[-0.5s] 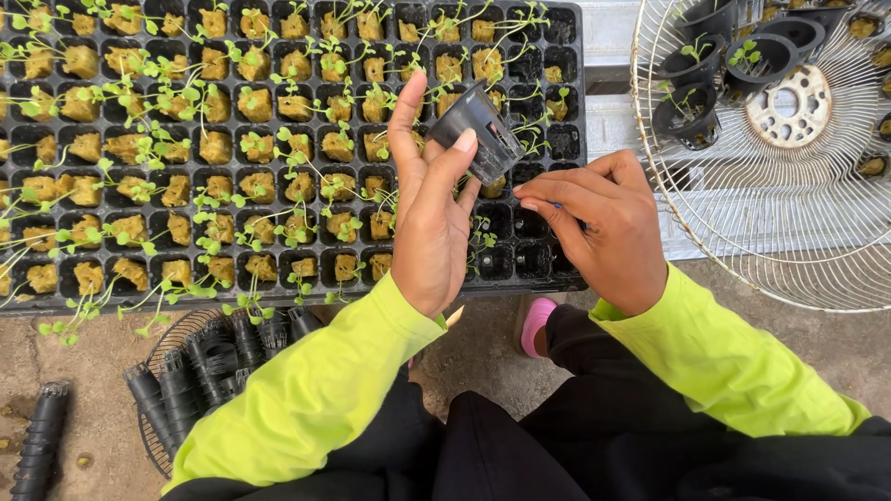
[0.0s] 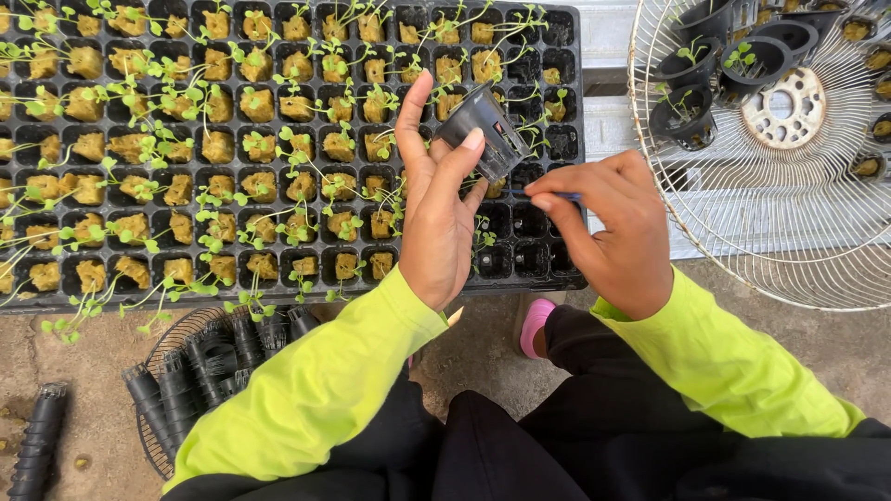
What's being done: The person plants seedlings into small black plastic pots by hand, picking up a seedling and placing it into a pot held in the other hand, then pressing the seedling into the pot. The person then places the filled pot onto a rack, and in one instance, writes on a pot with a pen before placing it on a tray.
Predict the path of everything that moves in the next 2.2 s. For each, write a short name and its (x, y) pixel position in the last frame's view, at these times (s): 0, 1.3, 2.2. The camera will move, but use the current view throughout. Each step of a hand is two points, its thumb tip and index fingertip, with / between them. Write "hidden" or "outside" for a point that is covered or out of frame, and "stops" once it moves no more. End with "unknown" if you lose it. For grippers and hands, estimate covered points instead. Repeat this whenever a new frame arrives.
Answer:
small black plastic pot: (484, 134) (474, 124) (553, 174)
thin blue stick: hidden (514, 181) (753, 103)
seedling in a yellow-brown cube: (494, 186) (494, 186) (671, 129)
left hand: (471, 142)/(423, 75) (459, 139)/(406, 66) (558, 195)/(522, 97)
right hand: (538, 198)/(540, 192) (516, 183)/(507, 167) (702, 127)/(684, 128)

